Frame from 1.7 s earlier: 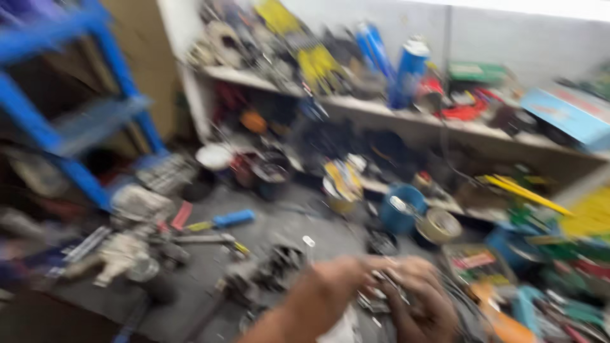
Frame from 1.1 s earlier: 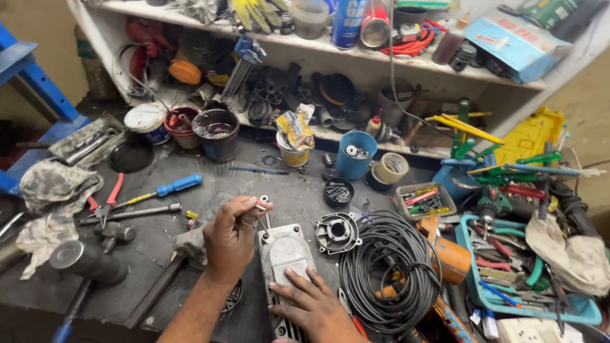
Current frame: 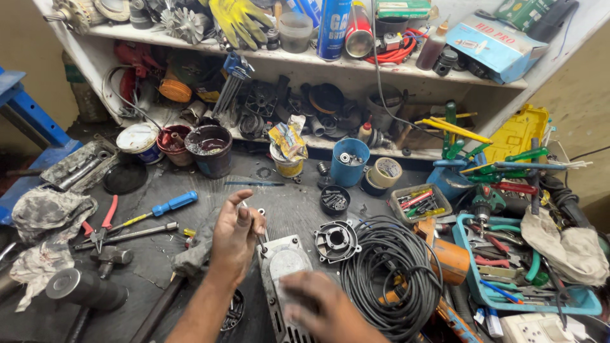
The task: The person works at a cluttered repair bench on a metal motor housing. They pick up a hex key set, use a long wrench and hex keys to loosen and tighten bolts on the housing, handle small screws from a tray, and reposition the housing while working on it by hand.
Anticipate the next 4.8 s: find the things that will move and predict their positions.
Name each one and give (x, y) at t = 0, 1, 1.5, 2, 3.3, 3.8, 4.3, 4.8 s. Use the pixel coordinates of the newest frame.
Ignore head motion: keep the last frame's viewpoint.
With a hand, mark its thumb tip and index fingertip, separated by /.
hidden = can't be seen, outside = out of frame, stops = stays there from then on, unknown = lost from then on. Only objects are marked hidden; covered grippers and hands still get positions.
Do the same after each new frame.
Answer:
silver metal motor housing: (288, 290) (293, 300) (276, 263) (286, 285) (296, 305) (294, 301) (291, 298) (288, 292)
long silver hex key: (252, 221) (255, 215) (255, 210) (253, 214) (279, 238) (262, 230) (260, 229) (255, 234)
left hand: (246, 213)/(253, 199) (261, 225)/(259, 213) unknown
right hand: (288, 311)/(288, 283) (262, 244)/(258, 235) (254, 235)/(256, 235) (257, 238)/(253, 236) (265, 243)/(267, 231) (262, 248)/(261, 240) (272, 247)/(271, 232) (281, 325)/(274, 300)

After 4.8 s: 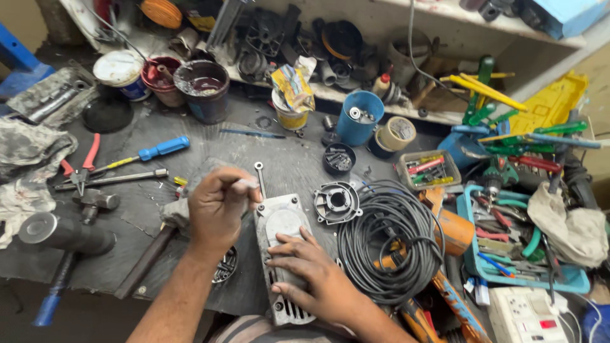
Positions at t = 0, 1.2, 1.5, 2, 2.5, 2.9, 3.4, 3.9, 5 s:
silver metal motor housing: (286, 257) (287, 261) (284, 262) (279, 269) (282, 277) (285, 264) stops
long silver hex key: (254, 195) (255, 209) (218, 206) (239, 193) (261, 181) (278, 170) (254, 170) (282, 174) hidden
left hand: (254, 185)/(257, 182) (251, 215)/(250, 206) (201, 199)/(205, 208) (277, 267)/(272, 257) (298, 244)/(290, 217) (288, 202)/(271, 177) (272, 208)/(230, 211) (285, 216)/(257, 202) (268, 211)/(222, 216)
right hand: (277, 290)/(271, 264) (279, 286)/(273, 272) (278, 285)/(272, 272) (383, 290)/(374, 277) (292, 321)/(320, 261) (304, 328)/(314, 249) (305, 334)/(311, 246) stops

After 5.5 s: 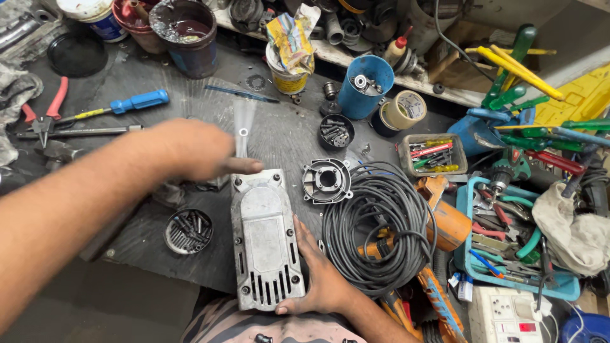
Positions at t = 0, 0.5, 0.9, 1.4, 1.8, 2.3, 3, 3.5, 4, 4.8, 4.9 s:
silver metal motor housing: (266, 240) (266, 240) (266, 240) (266, 240) (266, 240) (266, 241) (261, 235) (257, 232) (258, 225) (260, 230) (264, 232)
long silver hex key: (242, 131) (223, 232) (217, 184) (243, 214) (249, 223) (232, 217) (186, 177) (185, 175) (208, 148) (247, 136) (246, 134)
left hand: (257, 177)/(227, 160) (260, 190)/(240, 164) (220, 189)/(167, 215) (243, 223)/(232, 225) (258, 223)/(232, 183) (231, 245)/(225, 199) (161, 174)/(175, 171) (151, 166)/(178, 174) (197, 118)/(209, 135) (256, 146)/(254, 133) (253, 169)/(246, 146)
right hand: (280, 312)/(296, 219) (280, 313)/(296, 219) (279, 313)/(298, 218) (279, 314)/(297, 217) (280, 316)/(297, 219) (280, 316)/(296, 219) (266, 281)/(302, 201) (234, 272)/(283, 188) (239, 267)/(281, 188) (248, 260)/(276, 202) (268, 233)/(287, 202)

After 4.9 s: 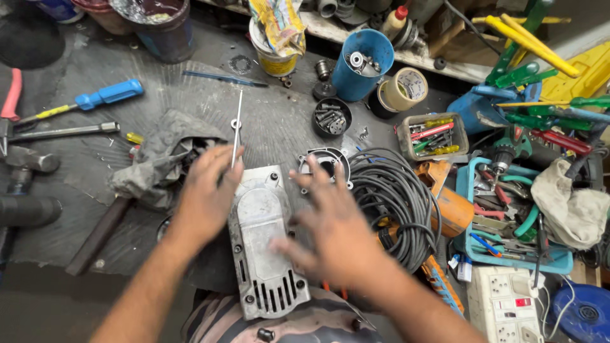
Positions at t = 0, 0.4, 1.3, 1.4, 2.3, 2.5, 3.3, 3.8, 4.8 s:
silver metal motor housing: (266, 242) (260, 246) (255, 241) (255, 241) (261, 252) (266, 257) (264, 279) (235, 295) (260, 259)
long silver hex key: (236, 131) (228, 161) (254, 141) (259, 143) (292, 170) (291, 172) (287, 184) (276, 191) (267, 153)
left hand: (248, 170)/(237, 144) (258, 204)/(236, 159) (247, 201)/(241, 180) (247, 201)/(241, 180) (231, 213)/(223, 194) (255, 207)/(253, 187) (276, 196)/(281, 179) (255, 196)/(274, 185) (293, 124)/(290, 123)
right hand: (271, 245)/(289, 208) (231, 181)/(229, 151) (244, 180)/(254, 161) (246, 182)/(259, 165) (294, 168)/(299, 162) (297, 172)/(301, 164) (293, 185)/(303, 179) (275, 201)/(284, 218) (287, 205)/(291, 182)

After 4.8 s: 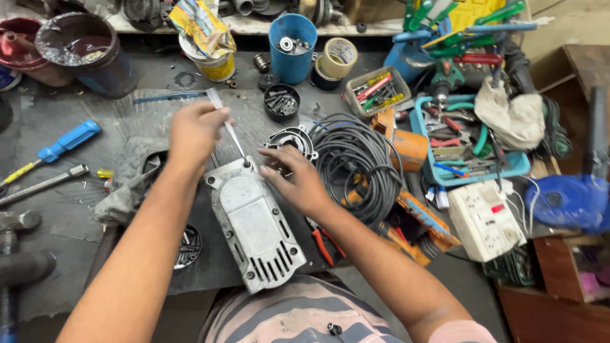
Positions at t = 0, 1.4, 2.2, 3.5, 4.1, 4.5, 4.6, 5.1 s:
long silver hex key: (229, 129) (225, 141) hidden (224, 148) (285, 166) (271, 146) (267, 140) (249, 116)
left hand: (241, 95)/(240, 97) (236, 160)/(221, 149) (256, 170)/(240, 159) (236, 172)/(216, 161) (265, 165)/(251, 155) (271, 165)/(252, 164) (263, 163)/(238, 165) (257, 167)/(238, 157)
right hand: (264, 174)/(262, 154) (305, 230)/(305, 217) (305, 236)/(301, 220) (303, 277)/(276, 192) stops

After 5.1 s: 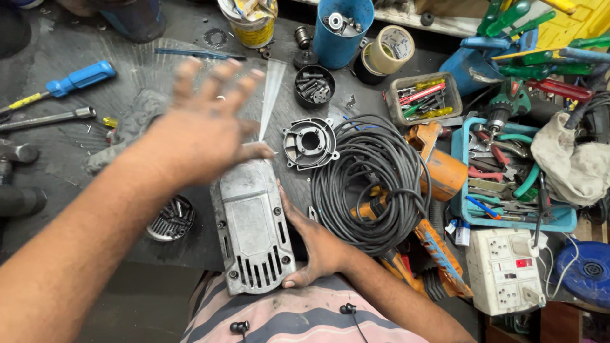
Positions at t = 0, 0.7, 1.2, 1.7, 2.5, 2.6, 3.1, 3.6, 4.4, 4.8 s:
silver metal motor housing: (250, 222) (253, 218) (252, 219) (254, 222) (249, 227) (247, 228) (236, 216) (228, 203) (198, 193) (190, 240)
long silver hex key: (270, 100) (234, 132) (211, 151) (310, 92) (285, 151) (280, 149) (280, 149) (270, 161) (266, 171) (267, 163)
left hand: (265, 162)/(247, 143) (260, 168)/(247, 151) (184, 160)/(185, 141) (309, 94)/(320, 67) (275, 201)/(260, 148) (274, 217)/(247, 157) (273, 263)/(281, 235) (263, 266)/(271, 247) (257, 281)/(268, 225) (211, 247)/(219, 200)
right hand: (286, 288)/(284, 187) (287, 286)/(284, 186) (287, 286)/(285, 184) (289, 285)/(283, 186) (298, 187)/(297, 160) (285, 162)/(278, 138) (284, 153)/(266, 148) (270, 166)/(262, 145) (258, 172)/(277, 158) (254, 179)/(268, 173)

